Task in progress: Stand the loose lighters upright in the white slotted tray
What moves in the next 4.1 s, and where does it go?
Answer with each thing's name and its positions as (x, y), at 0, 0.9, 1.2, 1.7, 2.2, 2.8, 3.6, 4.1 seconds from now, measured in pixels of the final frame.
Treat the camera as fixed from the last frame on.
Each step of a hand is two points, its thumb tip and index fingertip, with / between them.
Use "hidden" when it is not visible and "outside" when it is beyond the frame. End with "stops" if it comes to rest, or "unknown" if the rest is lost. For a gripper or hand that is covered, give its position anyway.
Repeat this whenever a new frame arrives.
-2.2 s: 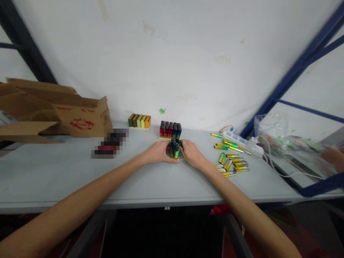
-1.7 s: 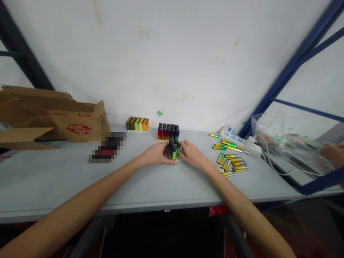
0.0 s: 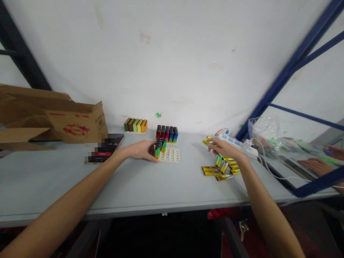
green-gold lighter: (213, 147) (180, 144) (182, 148) (183, 145) (173, 150) (165, 150) stops
right hand: (209, 145)/(205, 143) (180, 138)/(177, 147) (180, 141)/(183, 151) (182, 138)/(176, 146) (173, 146)/(172, 144) (166, 148)/(165, 145) (216, 145)/(214, 142) unknown

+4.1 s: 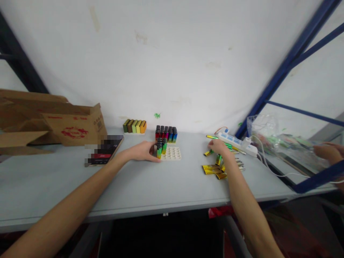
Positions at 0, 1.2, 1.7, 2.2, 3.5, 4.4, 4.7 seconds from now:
green-gold lighter: hidden (187, 138) (185, 145) (178, 145) (167, 149) stops

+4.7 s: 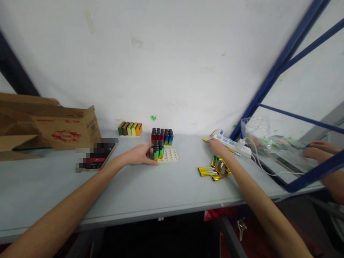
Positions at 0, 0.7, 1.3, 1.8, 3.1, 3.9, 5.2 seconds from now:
green-gold lighter: hidden (195, 136) (181, 148) (182, 144) (175, 151) (165, 153) (160, 155)

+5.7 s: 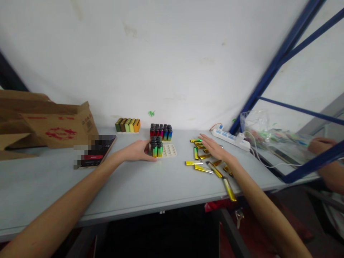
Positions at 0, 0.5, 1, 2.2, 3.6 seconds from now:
green-gold lighter: hidden (197, 141) (197, 141) (196, 140) (174, 141)
right hand: (203, 143)/(198, 137) (225, 182)/(221, 163) (214, 159)/(214, 151) (193, 138)/(193, 138) (176, 143)/(173, 140)

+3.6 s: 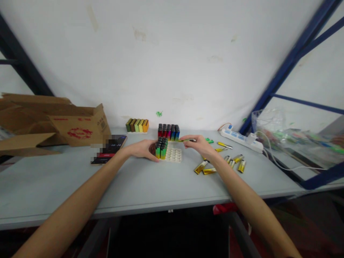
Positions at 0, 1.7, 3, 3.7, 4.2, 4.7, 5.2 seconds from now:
green-gold lighter: (181, 140) (186, 139) (176, 145) (172, 144) stops
green-gold lighter: hidden hidden (203, 152) (204, 145) (195, 143) (192, 141) (192, 139)
left hand: (159, 162)/(166, 148) (160, 162)/(164, 149) (165, 165)/(166, 152) (164, 164)/(163, 151) stops
right hand: (184, 142)/(180, 140) (181, 142)/(179, 142) (175, 148)/(173, 144) (199, 147)/(203, 147) (191, 138)/(191, 141) (186, 139)/(191, 148) (186, 138)/(187, 142)

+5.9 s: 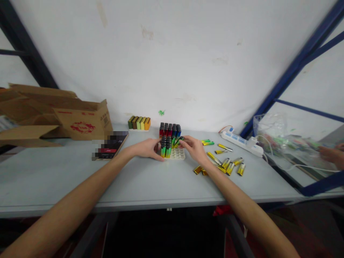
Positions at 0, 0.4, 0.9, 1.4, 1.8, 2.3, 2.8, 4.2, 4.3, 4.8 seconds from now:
green-gold lighter: (205, 141) (205, 141) (205, 141) (205, 141) (205, 142) (203, 135) (191, 140) (195, 143) stops
right hand: (180, 142)/(179, 140) (176, 144)/(174, 143) (174, 145)/(174, 143) (179, 146)/(181, 146) (210, 143)/(205, 140) (204, 139)/(201, 136) (189, 140)/(191, 142) (194, 138)/(195, 147) stops

